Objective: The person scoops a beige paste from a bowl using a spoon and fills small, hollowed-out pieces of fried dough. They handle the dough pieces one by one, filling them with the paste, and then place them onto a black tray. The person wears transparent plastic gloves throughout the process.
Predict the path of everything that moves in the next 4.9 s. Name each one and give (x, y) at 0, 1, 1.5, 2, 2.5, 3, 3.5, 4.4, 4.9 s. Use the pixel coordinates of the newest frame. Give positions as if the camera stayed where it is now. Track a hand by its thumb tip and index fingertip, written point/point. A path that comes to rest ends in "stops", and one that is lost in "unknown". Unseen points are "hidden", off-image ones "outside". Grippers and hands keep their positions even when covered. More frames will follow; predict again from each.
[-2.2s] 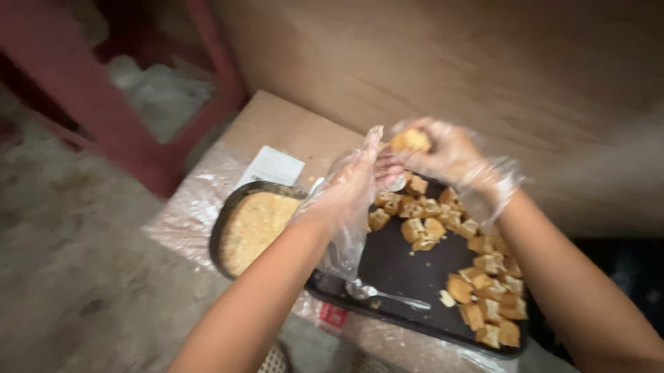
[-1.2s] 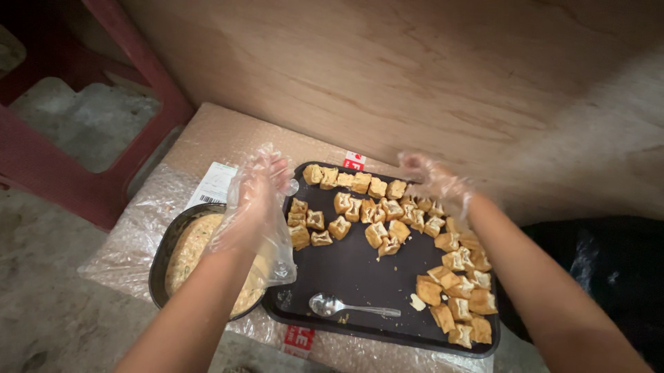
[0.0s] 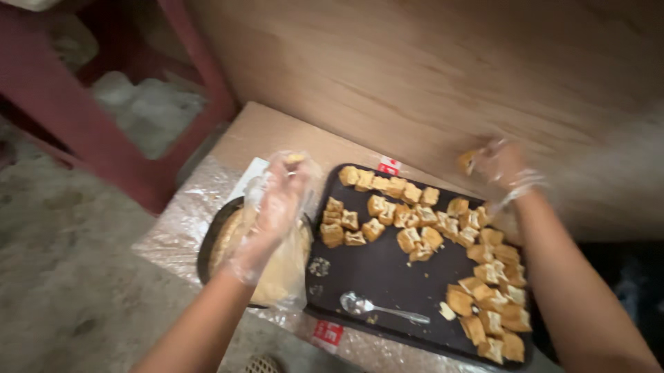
metal spoon: hidden (281, 251) (281, 251) (301, 229) (295, 208) (288, 218) (290, 222) (305, 202) (296, 180)
fried dough piece: (468, 162) (225, 206) (239, 206) (229, 203) (241, 207) (223, 213) (223, 212) (249, 203) (261, 201)
left hand: (304, 172)/(298, 162) (236, 211)/(244, 201) (248, 223)/(240, 196) (246, 216)/(229, 190) (227, 203)/(239, 194) (241, 223)/(229, 200) (240, 223)/(224, 198) (234, 195)/(246, 187) (239, 202)/(252, 198)
right hand: (479, 174)/(483, 169) (247, 218)/(236, 210) (252, 204)/(256, 197) (305, 213)/(301, 201) (305, 189)/(296, 198) (295, 201)/(291, 212) (289, 199)/(286, 211) (320, 163)/(318, 177) (323, 154)/(316, 164)

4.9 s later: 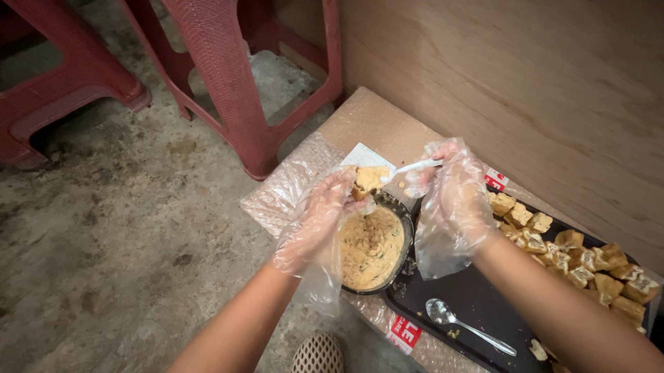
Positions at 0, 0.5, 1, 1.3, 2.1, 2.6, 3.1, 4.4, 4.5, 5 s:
metal spoon: (409, 168) (393, 177) (377, 183) (378, 187) (377, 202) (374, 205) (374, 216) (401, 164) (399, 166) (366, 182)
fried dough piece: (364, 181) (362, 182) (360, 164) (353, 167) (337, 177) (326, 182) (322, 178) (361, 178) (360, 177) (352, 164)
left hand: (346, 177)/(353, 176) (349, 183)/(350, 175) (368, 177)/(357, 153) (362, 168)/(357, 149) (330, 183)/(333, 191) (313, 170)/(324, 174) (311, 171)/(319, 169) (345, 179)/(355, 170) (341, 176)/(356, 173) (336, 149)/(356, 163)
right hand: (447, 146)/(436, 155) (408, 171)/(398, 178) (389, 208)/(383, 210) (405, 196)/(395, 208) (393, 195)/(383, 197) (382, 176)/(377, 183) (380, 190)/(378, 198) (440, 146)/(428, 151) (430, 151)/(416, 157) (374, 226)/(370, 219)

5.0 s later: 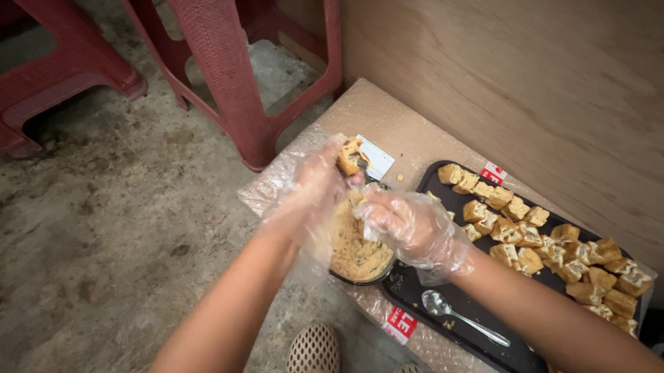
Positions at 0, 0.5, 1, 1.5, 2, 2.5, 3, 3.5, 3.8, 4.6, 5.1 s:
metal spoon: (364, 174) (381, 194) (376, 198) (372, 200) (383, 216) (405, 194) (413, 155) (379, 173) (382, 180) (415, 162) (416, 153)
fried dough piece: (351, 156) (353, 171) (326, 164) (314, 179) (315, 177) (323, 176) (367, 162) (357, 151) (350, 157) (376, 177) (373, 175)
left hand: (335, 140)/(354, 156) (341, 160)/(358, 164) (305, 150)/(322, 153) (295, 169)/(312, 170) (298, 167)/(312, 171) (306, 162)/(322, 164) (346, 150)/(362, 152) (341, 138)/(359, 148) (336, 146)/(350, 151) (361, 157)/(372, 164) (349, 153)/(375, 164)
right hand: (371, 218)/(367, 211) (404, 240)/(387, 230) (430, 221)/(414, 210) (380, 196)/(372, 202) (395, 195)/(388, 203) (430, 158)/(413, 178) (464, 139)/(443, 150) (394, 220)/(390, 211) (412, 225)/(397, 204) (466, 142)/(446, 151) (470, 123)/(448, 139)

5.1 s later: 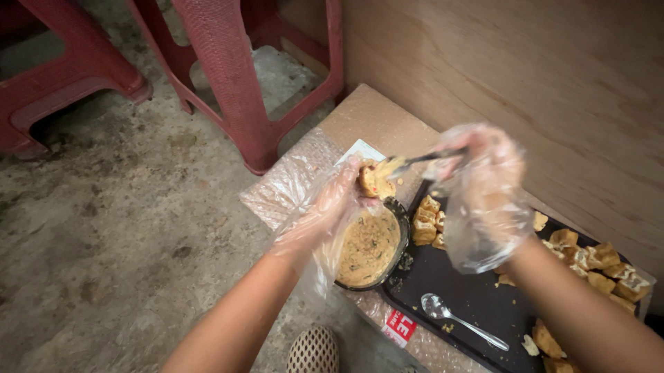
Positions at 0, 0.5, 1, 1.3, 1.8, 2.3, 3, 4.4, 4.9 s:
metal spoon: (419, 159) (410, 162) (435, 153) (430, 148) (369, 212) (368, 218) (370, 227) hidden (438, 150)
fried dough piece: (376, 179) (379, 182) (372, 175) (366, 173) (307, 178) (311, 184) (306, 162) (343, 147) (370, 176)
left hand: (352, 158)/(377, 169) (360, 164)/(380, 173) (352, 159)/(370, 157) (345, 156)/(373, 160) (290, 161)/(308, 169) (296, 167)/(308, 166) (285, 138)/(306, 145) (321, 132)/(353, 145) (348, 154)/(372, 170)
right hand: (473, 130)/(451, 144) (451, 147)/(434, 152) (486, 130)/(467, 142) (487, 126)/(467, 137) (390, 216)/(378, 213) (375, 197)/(366, 206) (393, 196)/(381, 208) (460, 228)/(441, 201) (496, 117)/(479, 134)

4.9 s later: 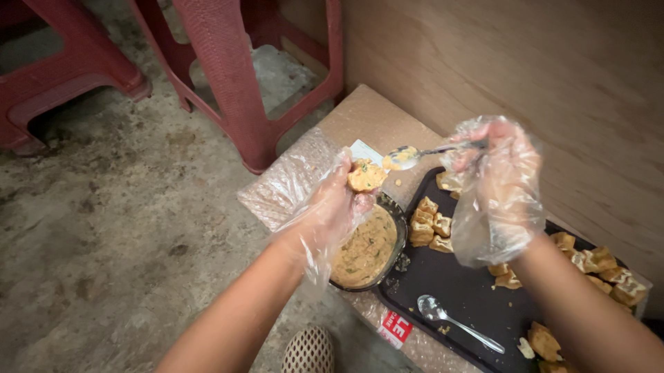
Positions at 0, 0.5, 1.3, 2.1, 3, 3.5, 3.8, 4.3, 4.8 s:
metal spoon: (434, 151) (412, 170) (376, 226) stops
fried dough piece: (366, 176) (373, 194) (346, 177) (561, 219) (541, 234) stops
fried dough piece: hidden hidden hidden hidden hidden (542, 239) (498, 191) (360, 198) (333, 175)
left hand: (345, 154)/(368, 171) (352, 157)/(384, 188) (326, 161)/(353, 166) (439, 163)/(455, 188) (445, 166)/(446, 179) (420, 164)/(424, 168) (424, 201)/(423, 175) (368, 221)/(369, 180) (347, 177)/(345, 176)
right hand: (491, 120)/(474, 136) (472, 138)/(448, 152) (402, 193)/(415, 168) (533, 219)/(544, 211) (535, 218)/(535, 218) (555, 232)/(567, 233) (520, 191)/(517, 188) (377, 179)/(365, 179) (358, 191)/(351, 180)

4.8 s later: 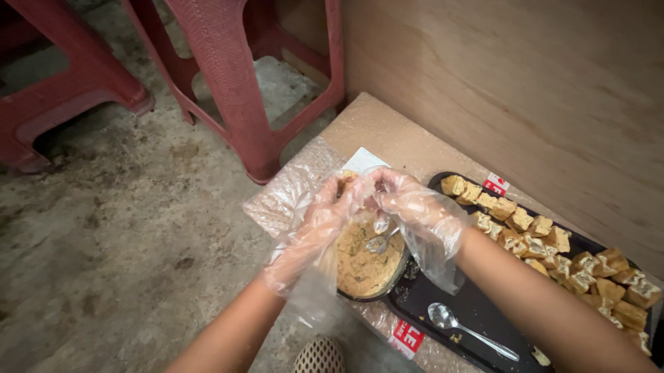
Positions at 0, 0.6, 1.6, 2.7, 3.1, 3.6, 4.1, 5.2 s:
metal spoon: (386, 237) (386, 237) (392, 229) (372, 216) (382, 226) (420, 165) (424, 161) (401, 167)
fried dough piece: (347, 183) (354, 194) (343, 197) (324, 209) (322, 202) (350, 173) (356, 176) (361, 170)
left hand: (361, 185)/(357, 184) (364, 209)/(352, 187) (348, 204)/(344, 185) (324, 218)/(322, 199) (324, 212)/(319, 189) (365, 183)/(358, 171) (360, 182)/(360, 175) (375, 182)/(348, 152)
right hand: (373, 199)/(365, 188) (379, 212)/(363, 197) (400, 207)/(399, 203) (384, 188)/(379, 202) (393, 197)/(383, 210) (474, 135)/(457, 149) (472, 146)/(462, 152) (434, 167)/(426, 164)

